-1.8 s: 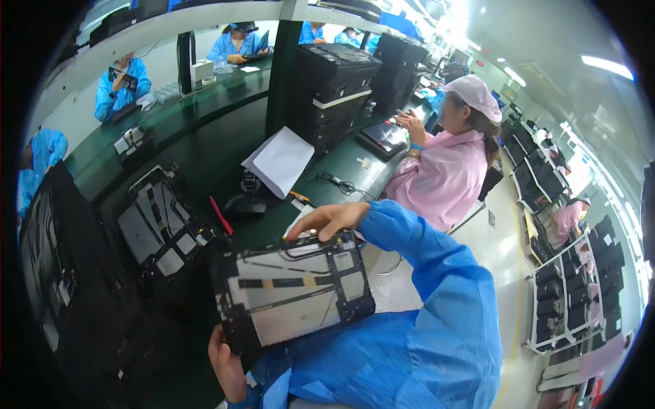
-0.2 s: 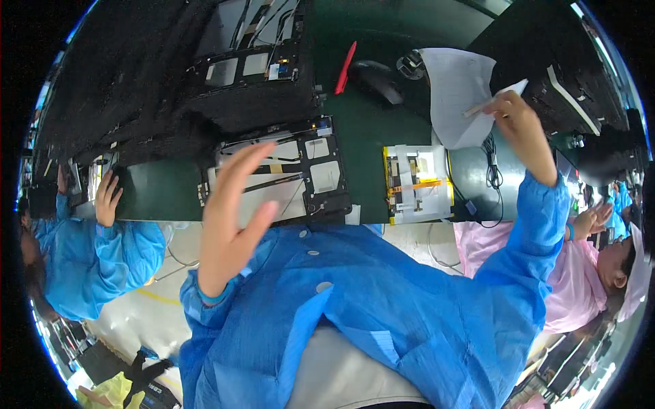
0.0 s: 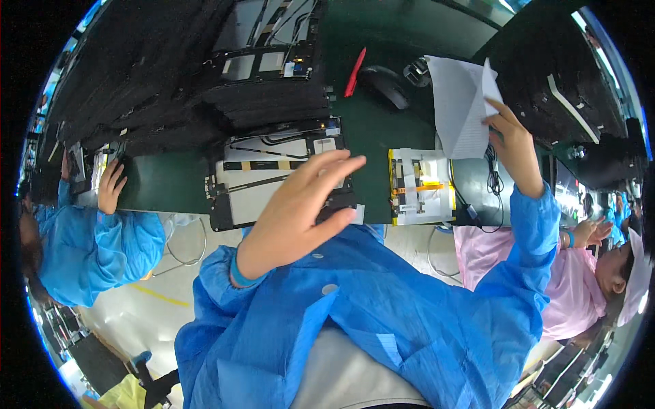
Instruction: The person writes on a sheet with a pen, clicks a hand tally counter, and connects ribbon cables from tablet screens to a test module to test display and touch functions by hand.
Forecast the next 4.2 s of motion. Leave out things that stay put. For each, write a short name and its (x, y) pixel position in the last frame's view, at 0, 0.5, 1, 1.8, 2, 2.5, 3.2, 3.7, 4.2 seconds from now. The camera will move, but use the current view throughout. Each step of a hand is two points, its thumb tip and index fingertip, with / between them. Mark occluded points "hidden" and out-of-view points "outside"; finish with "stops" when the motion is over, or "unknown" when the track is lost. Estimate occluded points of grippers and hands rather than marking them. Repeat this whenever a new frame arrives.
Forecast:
white paper log sheet: (463, 105) (505, 79) (440, 53) (276, 40) (279, 43) (250, 46) (239, 45) (234, 48) (234, 48)
pale pink pen: hidden hidden (471, 121) (471, 121) (471, 121) (481, 74) (325, 10) (318, 28) (332, 34)
left hand: (347, 212)/(356, 161) (351, 217)/(356, 193) (260, 166)/(138, 133) (266, 87)/(271, 75) (276, 88)/(277, 73) (271, 117)/(271, 83) (270, 126)/(269, 73) (276, 122)/(274, 74) (275, 122)/(272, 72)
right hand: (496, 131)/(489, 125) (569, 48)/(562, 37) unknown

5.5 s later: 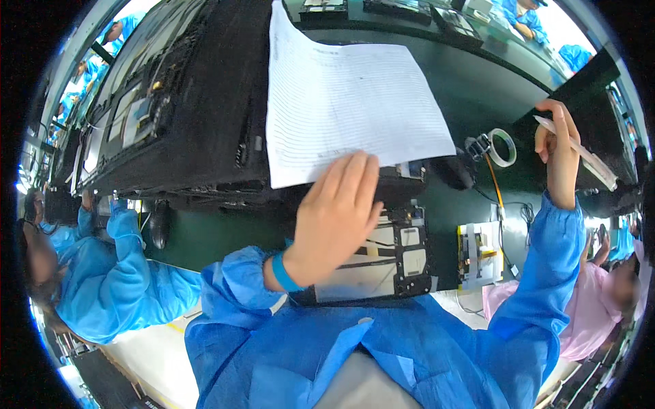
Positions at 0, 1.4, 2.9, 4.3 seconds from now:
white paper log sheet: (353, 107) (552, 209) (484, 309) (484, 309)
pale pink pen: (578, 151) (540, 193) hidden (489, 221)
metal hand tally counter: (477, 146) hidden (484, 135) (422, 291)
left hand: (375, 206)/(377, 159) (482, 301)/(509, 286) outside/(350, 332) (422, 318)/(426, 266)
right hand: (556, 107)/(538, 118) (533, 174)/(549, 156) (480, 141)/(488, 122) (436, 286)/(427, 291)

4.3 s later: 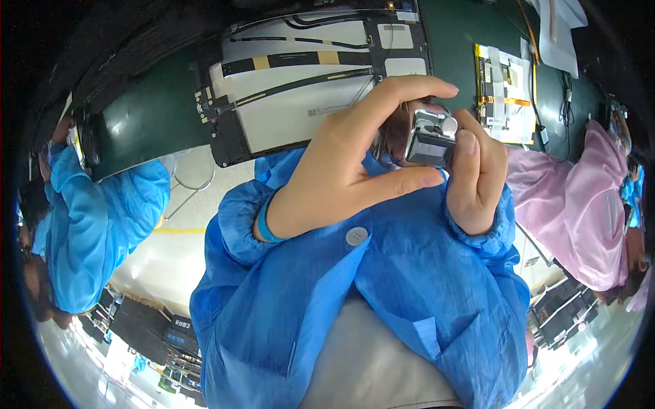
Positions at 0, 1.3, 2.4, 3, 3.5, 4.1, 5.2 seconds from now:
metal hand tally counter: (428, 137) (418, 145) (420, 146) (419, 157) (419, 162) (419, 155) outside
left hand: (432, 187)/(436, 88) (427, 192)/(444, 113) (429, 201)/(439, 104) (424, 213)/(441, 120) (421, 217)/(444, 130) (446, 204)/(428, 63) outside/(132, 358)
right hand: (459, 128)/(441, 136) (456, 138)/(445, 189) (457, 149)/(436, 184) (449, 152)/(465, 205) (446, 156)/(472, 210) (444, 192)/(458, 122) (550, 36)/outside

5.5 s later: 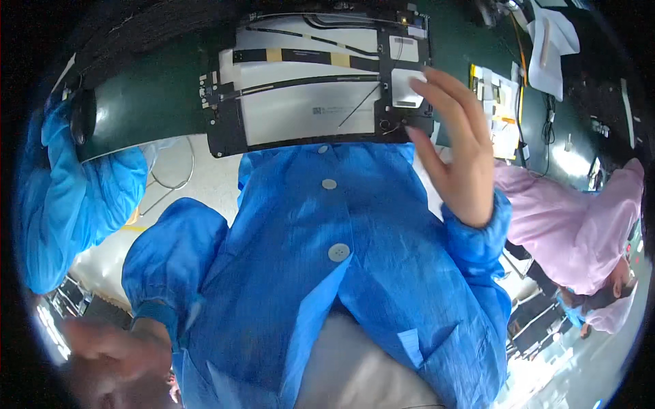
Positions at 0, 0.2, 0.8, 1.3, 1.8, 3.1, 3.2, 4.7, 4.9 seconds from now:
tablet screen with ribbon cables: (315, 82) (301, 92) (315, 89) (320, 83) (316, 82) (339, 93) (336, 90) (373, 98) (373, 98)
clear protective film: hidden hidden hidden hidden hidden (321, 100) (318, 96) (387, 93) (387, 93)
left hand: (126, 297)/(117, 239) (146, 175)/(150, 124) (260, 103)/(249, 53) (268, 88)/(268, 71) (225, 121)/(194, 73) (390, 174)/(439, 125) (386, 172)/(436, 127) (477, 134)/(489, 127) (477, 115)/(477, 109)
right hand: (420, 132)/(420, 84) (357, 101)/(338, 58) (350, 83)/(341, 61) (321, 152)/(315, 128) (274, 109)/(276, 66) (444, 91)/(434, 64) (431, 89)/(433, 66) (491, 143)/(513, 122) (492, 148)/(519, 128)

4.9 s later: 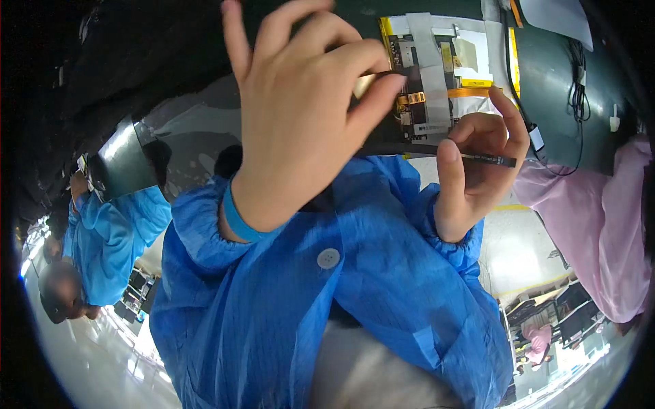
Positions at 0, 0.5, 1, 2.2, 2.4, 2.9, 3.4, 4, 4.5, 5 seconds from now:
tablet screen with ribbon cables: (220, 138) (220, 138) (220, 138) (220, 138) (220, 138) (220, 138) (220, 138) (222, 142) (197, 145) (231, 130)
clear protective film: (210, 138) (210, 138) (210, 138) (210, 138) (210, 138) (210, 138) (210, 138) (225, 139) (200, 150) (234, 136)
left hand: (394, 91)/(395, 80) (369, 85)/(357, 91) (374, 83)/(358, 91) (408, 108)/(410, 106) (402, 107)/(404, 105) (392, 113)/(392, 109) (379, 109)/(383, 96) (313, 200)/(336, 183) (200, 172)/(174, 148) (166, 165)/(146, 148)
right hand: (438, 140)/(501, 92) (443, 130)/(472, 88) (415, 126)/(419, 90) (447, 107)/(463, 79) (461, 114)/(467, 94) (440, 122)/(438, 103) (434, 134)/(424, 101) (484, 72)/(469, 40) (491, 63)/(476, 37) (506, 65)/(480, 32)

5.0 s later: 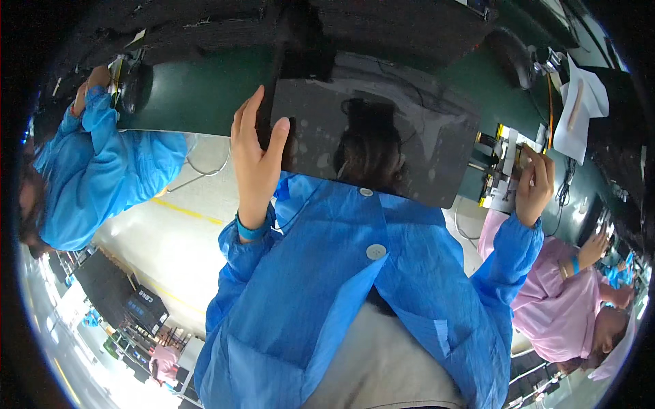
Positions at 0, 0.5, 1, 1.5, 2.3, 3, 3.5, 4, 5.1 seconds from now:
clear protective film: (370, 138) (374, 134) (369, 129) (358, 139) (368, 125) hidden hidden hidden (372, 157)
left hand: (287, 121)/(264, 90) (287, 96)/(262, 50) (403, 188)/(420, 165) (283, 148)/(264, 101) (284, 50)/(289, 43) (283, 140)/(286, 134) (163, 181)/(203, 159) (138, 391)/(120, 381) (246, 101)/(248, 65)
right hand: (535, 167)/(530, 147) (533, 165)/(530, 149) (539, 185)/(538, 169) (443, 205)/(438, 188) (475, 175)/(471, 152) (462, 126)/(459, 112) (450, 152)/(447, 151) (442, 200)/(446, 203) (423, 221)/(413, 206)

